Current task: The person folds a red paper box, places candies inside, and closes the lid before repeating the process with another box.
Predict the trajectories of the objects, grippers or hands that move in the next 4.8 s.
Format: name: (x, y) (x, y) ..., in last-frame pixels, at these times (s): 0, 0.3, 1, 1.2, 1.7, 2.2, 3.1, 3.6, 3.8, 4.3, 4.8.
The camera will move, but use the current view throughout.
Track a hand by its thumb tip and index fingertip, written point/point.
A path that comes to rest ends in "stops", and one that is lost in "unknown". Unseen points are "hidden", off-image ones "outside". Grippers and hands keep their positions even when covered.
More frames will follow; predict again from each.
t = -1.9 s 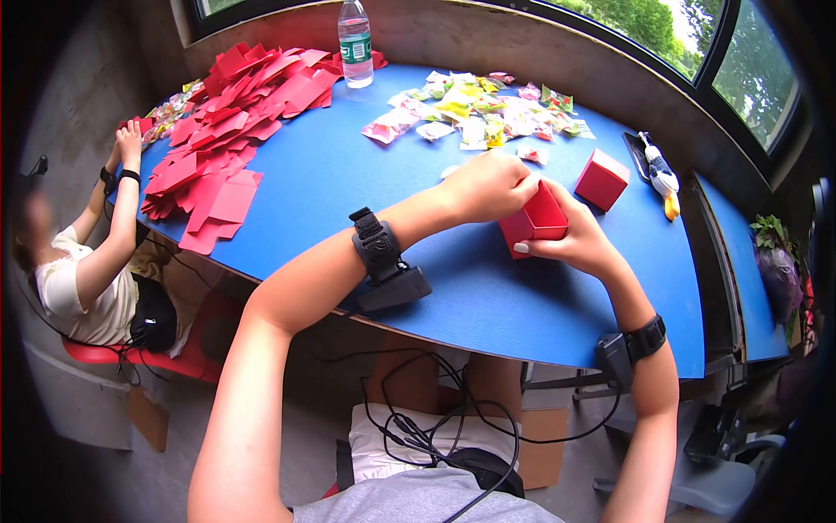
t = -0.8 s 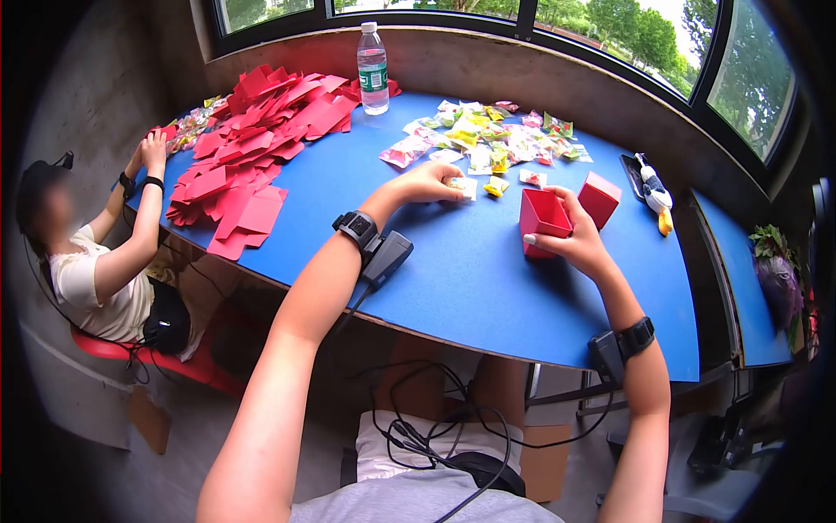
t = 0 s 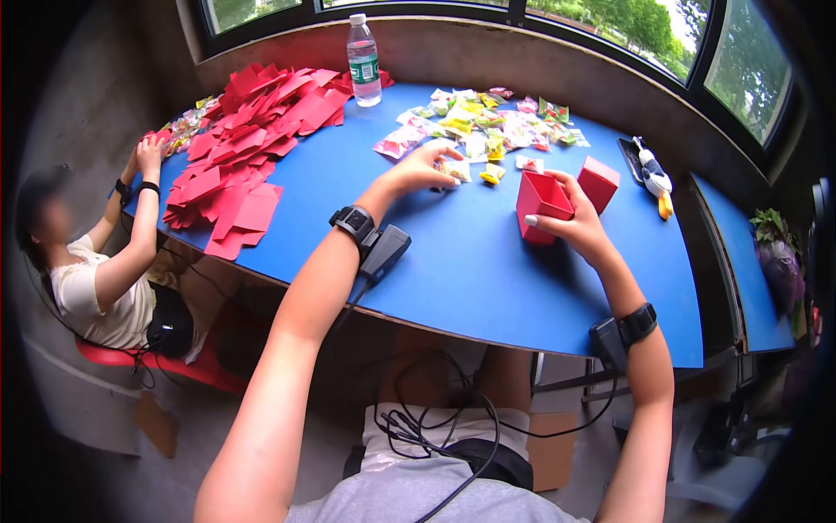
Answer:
red paper gift box: (542, 207) (540, 205) (529, 211) (526, 216) (526, 217) (522, 235) (528, 238) stops
pale yellow-white candy packet: (456, 170) (464, 161) (512, 164) (513, 165) (512, 173) (526, 239) hidden hidden hidden hidden hidden
clear candy packet with green label: (475, 145) (475, 145) (475, 145) (475, 145) (475, 145) (475, 145) (475, 145) (474, 149) (471, 137) (543, 176) (520, 202)
left hand: (458, 186)/(463, 162) (468, 172)/(465, 155) (496, 156)/(505, 148) (489, 156)/(505, 146) (491, 162)/(507, 153) (506, 232)/(519, 233) (461, 137)/(461, 115) (475, 159)/(481, 147) (463, 132)/(462, 123) (542, 155)/(545, 147) (551, 183)/(552, 177)
right hand: (530, 221)/(545, 175) (526, 230)/(540, 176) (519, 241)/(530, 181) (521, 250)/(523, 185) (518, 248)/(522, 188) (520, 267)/(510, 203) (537, 269)/(518, 205) stops

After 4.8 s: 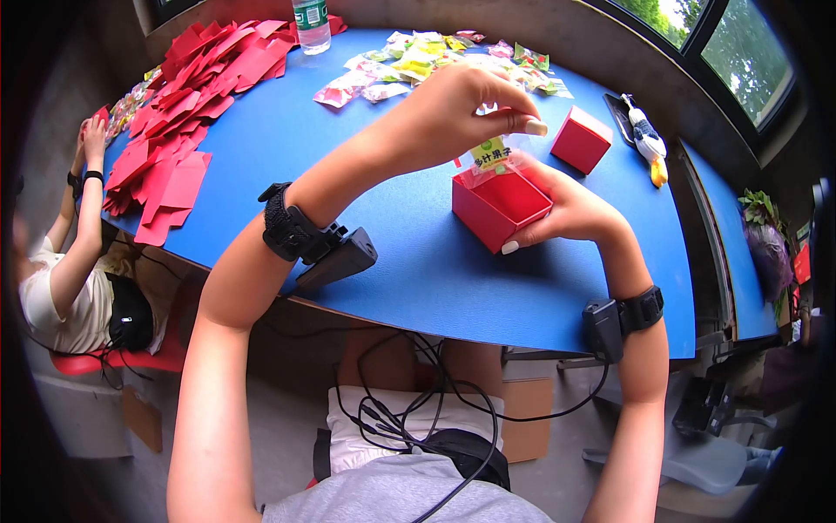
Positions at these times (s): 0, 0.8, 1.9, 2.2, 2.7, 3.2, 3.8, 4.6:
red paper gift box: (499, 207) (499, 209) (498, 210) (498, 211) (498, 211) (498, 211) (500, 212) (504, 224)
clear candy packet with green label: (490, 156) (490, 166) (491, 165) (490, 165) (491, 167) (491, 169) (493, 166) (507, 210)
left hand: (534, 131)/(535, 124) (529, 139)/(523, 134) (527, 139)/(519, 139) (527, 138)/(518, 140) (527, 141)/(519, 141) (530, 141)/(525, 143) (534, 133)/(514, 147) (502, 201)/(516, 192)
right hand: (511, 248)/(490, 158) (512, 255)/(489, 155) (512, 255)/(487, 166) (512, 255)/(487, 165) (511, 257)/(487, 164) (512, 256)/(490, 168) (511, 256)/(488, 166) (510, 256)/(492, 191)

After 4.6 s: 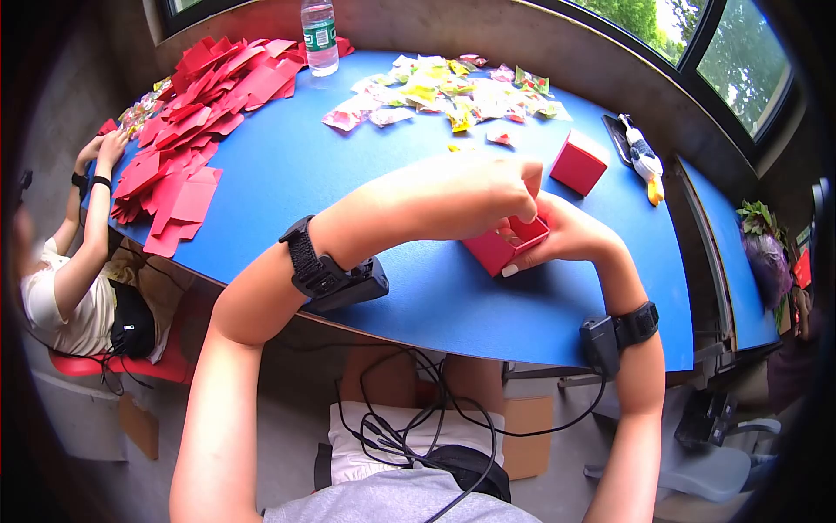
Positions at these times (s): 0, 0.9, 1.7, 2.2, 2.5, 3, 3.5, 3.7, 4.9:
red paper gift box: (504, 246) (501, 229) (501, 238) (489, 254) (488, 256) (488, 255) (487, 254) (487, 254) hidden
clear candy packet with red label: hidden (367, 86) (497, 208) (475, 217) stops
left hand: (503, 223)/(516, 216) (373, 91)/(359, 88) (511, 187)/(500, 176) (495, 202)/(498, 194) (494, 198)/(499, 192) stops
right hand: (510, 275)/(493, 214) (512, 271)/(488, 188) (510, 272)/(488, 189) (507, 290)/(475, 206) stops

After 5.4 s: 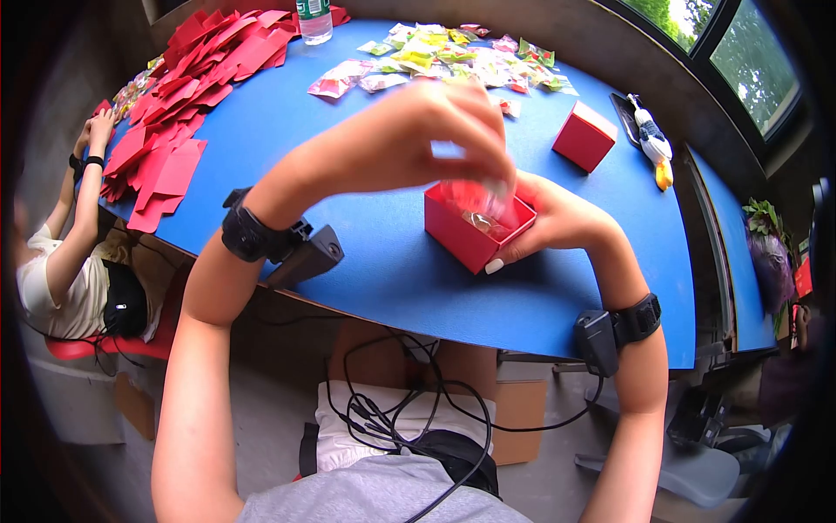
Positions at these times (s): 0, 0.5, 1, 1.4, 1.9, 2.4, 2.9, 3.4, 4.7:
clear candy packet with red label: (474, 199) (490, 220) (477, 216) stops
clear pink candy packet: (381, 82) (381, 82) (388, 82) (376, 58) (546, 125) (521, 165) (525, 182) (537, 126) (505, 147)
left hand: (486, 183)/(503, 179) (461, 211)/(472, 218) (400, 84)/(392, 52) (386, 51)/(385, 52) (520, 124)/(529, 128) (508, 174)/(533, 146) (509, 176)/(493, 164) (511, 120)/(520, 119) (504, 105)/(509, 112)
right hand: (496, 269)/(463, 178) (496, 272)/(466, 189) (500, 267)/(456, 174) (498, 266)/(457, 174) (498, 266)/(463, 179) (500, 269)/(470, 201) (499, 268)/(473, 205) (496, 271)/(467, 188) (496, 270)/(469, 198)

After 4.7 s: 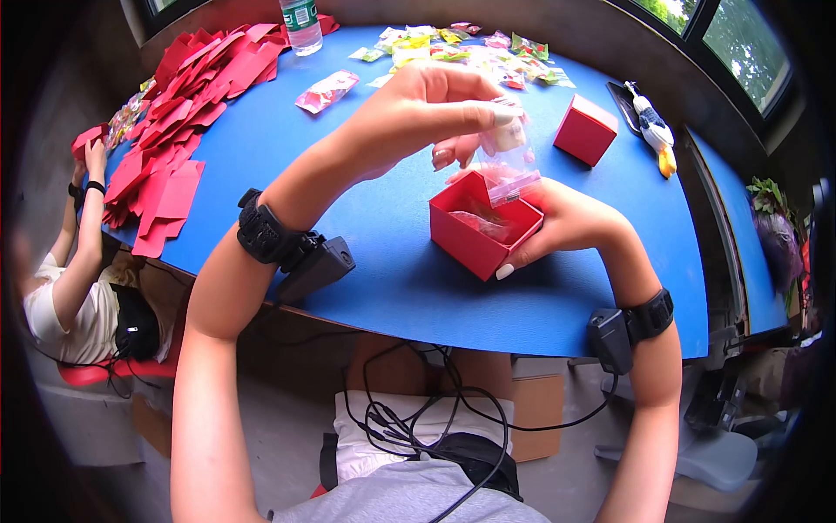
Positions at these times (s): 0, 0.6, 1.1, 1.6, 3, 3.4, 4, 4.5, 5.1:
red paper gift box: (485, 228) (484, 234) (485, 235) (485, 236) (482, 219) (480, 212) (515, 192) (488, 216) (486, 217)
clear pink candy packet: (506, 154) (458, 182) (458, 185) (464, 185) (491, 199) (472, 195) hidden hidden hidden
left hand: (502, 108)/(507, 114) (505, 129)/(491, 156) (505, 135)/(491, 161) (504, 125)/(493, 143) (492, 217)/(466, 148) (474, 177)/(477, 140) (506, 191)/(521, 155) (479, 214)/(547, 145) (490, 215)/(536, 206)
right hand: (505, 276)/(472, 204) (505, 276)/(469, 182) unknown

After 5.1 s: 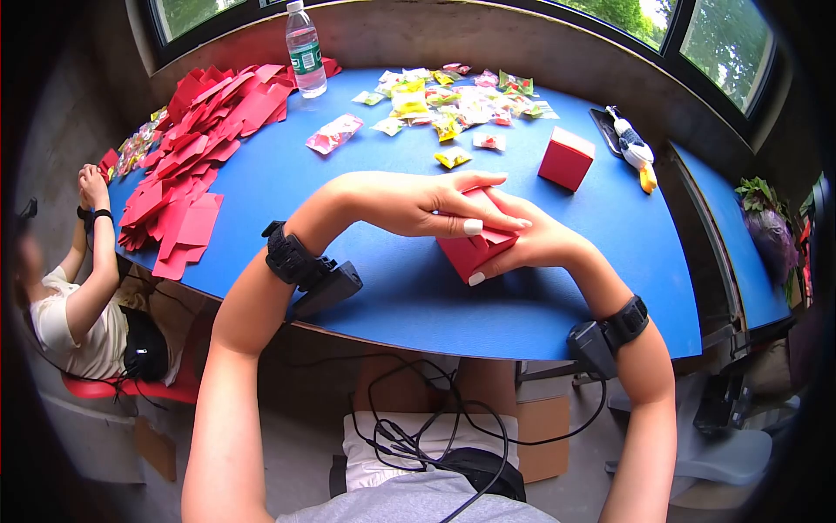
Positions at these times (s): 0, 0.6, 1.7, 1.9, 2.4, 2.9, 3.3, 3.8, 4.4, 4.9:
red paper gift box: (475, 241) (474, 237) (617, 166) (613, 171) (611, 167) (598, 143) (601, 146) (618, 164) stops
flat red paper box blank: hidden hidden hidden hidden hidden (260, 108) (262, 103) (251, 79) (525, 163) (520, 171)
left hand: (478, 238)/(516, 228) (471, 240)/(481, 226) (290, 123)/(293, 118) (285, 124)/(288, 120) (240, 131)/(229, 125) (255, 130)/(239, 118) (260, 118)/(251, 113) (238, 90)/(235, 92) (486, 164)/(492, 161) (475, 210)/(490, 161)
right hand: (478, 282)/(460, 211) (476, 281)/(457, 215) (612, 168)/(628, 141) (618, 184)/(627, 152) (629, 173)/(621, 155) (558, 165)/(576, 136) (572, 158)/(592, 137) (585, 131)/(592, 123) (569, 134)/(517, 136) (546, 146)/(511, 148)

